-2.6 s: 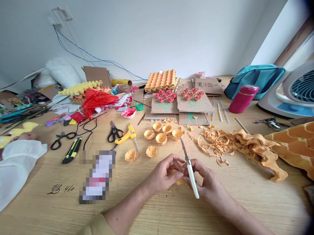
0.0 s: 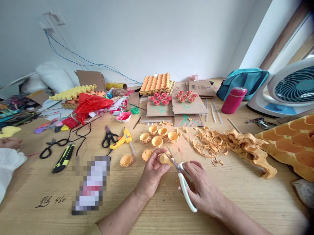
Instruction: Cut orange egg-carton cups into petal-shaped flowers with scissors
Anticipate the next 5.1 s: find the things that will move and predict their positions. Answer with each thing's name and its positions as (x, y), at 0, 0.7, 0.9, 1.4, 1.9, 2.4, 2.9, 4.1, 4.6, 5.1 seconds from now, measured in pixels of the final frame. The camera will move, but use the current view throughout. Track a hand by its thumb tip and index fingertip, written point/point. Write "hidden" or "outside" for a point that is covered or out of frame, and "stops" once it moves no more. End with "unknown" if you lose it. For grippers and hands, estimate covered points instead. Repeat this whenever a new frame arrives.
white-handled scissors: (182, 172) (182, 174) (182, 174) (182, 175) (182, 175) (183, 171) (195, 161) (192, 168) (184, 169) (181, 170)
orange egg-carton cup: (165, 159) (167, 161) (166, 161) (165, 159) (163, 158) (165, 157) (178, 168) (172, 172) (167, 161) (164, 159)
left hand: (170, 165)/(166, 152) (172, 167)/(167, 154) (171, 167)/(167, 154) (169, 164)/(165, 152) (166, 162)/(163, 149) (167, 161)/(164, 148) (183, 180)/(179, 161) (171, 168)/(174, 163) (167, 158)/(165, 157) (163, 156)/(161, 154)
right hand: (179, 183)/(184, 182) (178, 186)/(184, 185) (178, 186)/(185, 186) (180, 185)/(187, 187) (180, 185)/(186, 188) (182, 176)/(190, 184) (183, 174)/(187, 169) (194, 166)/(186, 178) (182, 176)/(190, 183) (182, 177)/(187, 181)

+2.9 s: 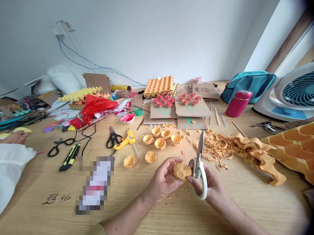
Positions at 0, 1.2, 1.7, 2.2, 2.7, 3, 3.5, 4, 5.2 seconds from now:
white-handled scissors: (199, 164) (196, 172) (187, 172) (184, 173) (183, 174) (183, 175) (183, 176) (183, 177) (185, 174)
orange egg-carton cup: (182, 171) (175, 175) (170, 163) (167, 161) (172, 164) (174, 165) (175, 167) (175, 168) (168, 165)
left hand: (186, 183)/(183, 164) (175, 171)/(178, 166) (171, 161)/(168, 159) (167, 158)/(164, 156) (172, 163)/(168, 159) (175, 165)/(171, 162) (175, 166)/(173, 164) (175, 167)/(173, 165) (172, 165)/(163, 160)
right hand: (187, 177)/(190, 172) (198, 169)/(189, 181) (185, 179)/(194, 187) (186, 180)/(190, 184) (186, 183)/(188, 184) (185, 184)/(187, 183) (184, 187)/(186, 183) (183, 189)/(189, 189) (186, 180)/(192, 187)

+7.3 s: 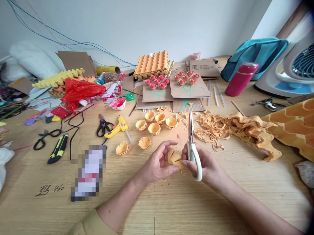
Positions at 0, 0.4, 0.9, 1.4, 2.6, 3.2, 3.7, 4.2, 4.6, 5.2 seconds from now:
white-handled scissors: (192, 144) (193, 145) (193, 145) (179, 159) (180, 160) (180, 161) (179, 161) (182, 155) (194, 145) (186, 150)
orange egg-carton cup: (175, 159) (176, 156) (174, 155) (161, 145) (163, 147) (162, 146) (162, 143) (162, 144) (173, 152) (173, 161)
left hand: (180, 169)/(178, 144) (180, 167)/(177, 142) (178, 163)/(177, 143) (165, 150)/(162, 135) (170, 156)/(165, 140) (168, 155)/(165, 135) (164, 151)/(162, 133) (164, 151)/(161, 134) (178, 161)/(173, 143) (176, 162)/(176, 145)
right hand: (181, 161)/(184, 155) (179, 161)/(184, 153) (180, 161)/(184, 154) (176, 171)/(184, 168) (178, 175)/(183, 168) (179, 172)/(186, 171) (178, 171)/(187, 173) (181, 161)/(188, 168) (182, 159)/(184, 153) (179, 162)/(182, 161)

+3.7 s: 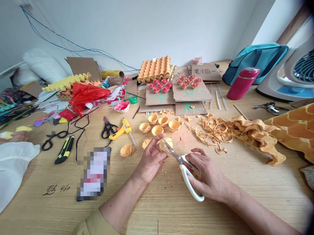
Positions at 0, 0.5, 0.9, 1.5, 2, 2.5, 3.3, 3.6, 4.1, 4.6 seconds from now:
white-handled scissors: (183, 163) (186, 157) (197, 148) (190, 153) (189, 161) (187, 156) (182, 159) (182, 159) stops
orange egg-carton cup: (166, 146) (166, 146) (177, 155) (177, 163) (173, 158) (173, 154) (170, 152) (172, 152) stops
left hand: (168, 153)/(165, 136) (169, 153)/(165, 137) (181, 164)/(177, 146) (179, 164)/(179, 148) (170, 158)/(176, 147) (171, 152)/(167, 149) (168, 148)/(165, 146) (172, 151)/(167, 147) stops
right hand: (182, 174)/(191, 175) (184, 163)/(192, 171) (185, 161)/(188, 156) (183, 165)/(186, 163) (191, 161)/(184, 174) (183, 163)/(188, 170) (184, 167)/(188, 166) (184, 168)/(187, 164) (183, 170)/(187, 167) (183, 171)/(191, 171)

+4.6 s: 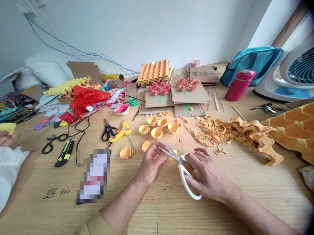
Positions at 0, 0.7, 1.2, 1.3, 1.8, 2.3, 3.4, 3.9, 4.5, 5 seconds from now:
white-handled scissors: (182, 163) (181, 163) (182, 160) (183, 158) (189, 151) (193, 147) (185, 165) (182, 163) (182, 165) (182, 167)
orange egg-carton cup: (172, 155) (167, 153) (167, 155) (169, 156) (175, 169) (178, 164) (163, 148) (164, 149) (164, 150) (165, 152)
left hand: (170, 153)/(165, 149) (168, 152)/(160, 146) (167, 153)/(161, 143) (168, 153)/(163, 143) (180, 168)/(175, 151) (183, 178)/(182, 154) (168, 154)/(164, 139) (168, 154)/(164, 141) (170, 157)/(164, 142) (171, 158)/(165, 144)
right hand: (182, 173)/(189, 173) (182, 174)/(189, 174) (183, 167)/(189, 171) (184, 164)/(190, 170) (182, 163)/(185, 162) (184, 162)/(185, 155) (186, 160)/(179, 175) (179, 173)/(185, 175) (180, 174)/(185, 176) (180, 177)/(183, 178)

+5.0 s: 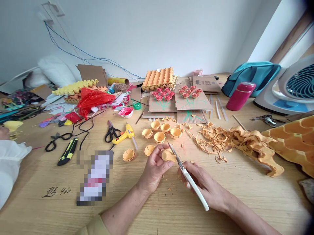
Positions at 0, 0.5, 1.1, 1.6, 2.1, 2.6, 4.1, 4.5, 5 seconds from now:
white-handled scissors: (184, 172) (184, 171) (185, 171) (184, 170) (197, 157) (193, 160) (199, 170) (197, 170) (202, 165)
orange egg-carton cup: (168, 156) (169, 156) (167, 155) (167, 153) (179, 165) (178, 169) (182, 191) (182, 190) (181, 184)
left hand: (174, 162)/(169, 148) (175, 163)/(169, 149) (172, 160)/(167, 146) (170, 158)/(166, 146) (185, 176)/(180, 156) (178, 170)/(181, 154) (184, 197)/(192, 181) (183, 196)/(190, 185) (180, 187)/(187, 179)
right hand: (182, 182)/(185, 184) (181, 182)/(185, 184) (182, 179)/(187, 185) (180, 178)/(189, 183) (183, 173)/(188, 166) (186, 173)/(188, 172) (205, 167)/(192, 187) (206, 170)/(192, 189) (209, 165)/(195, 183)

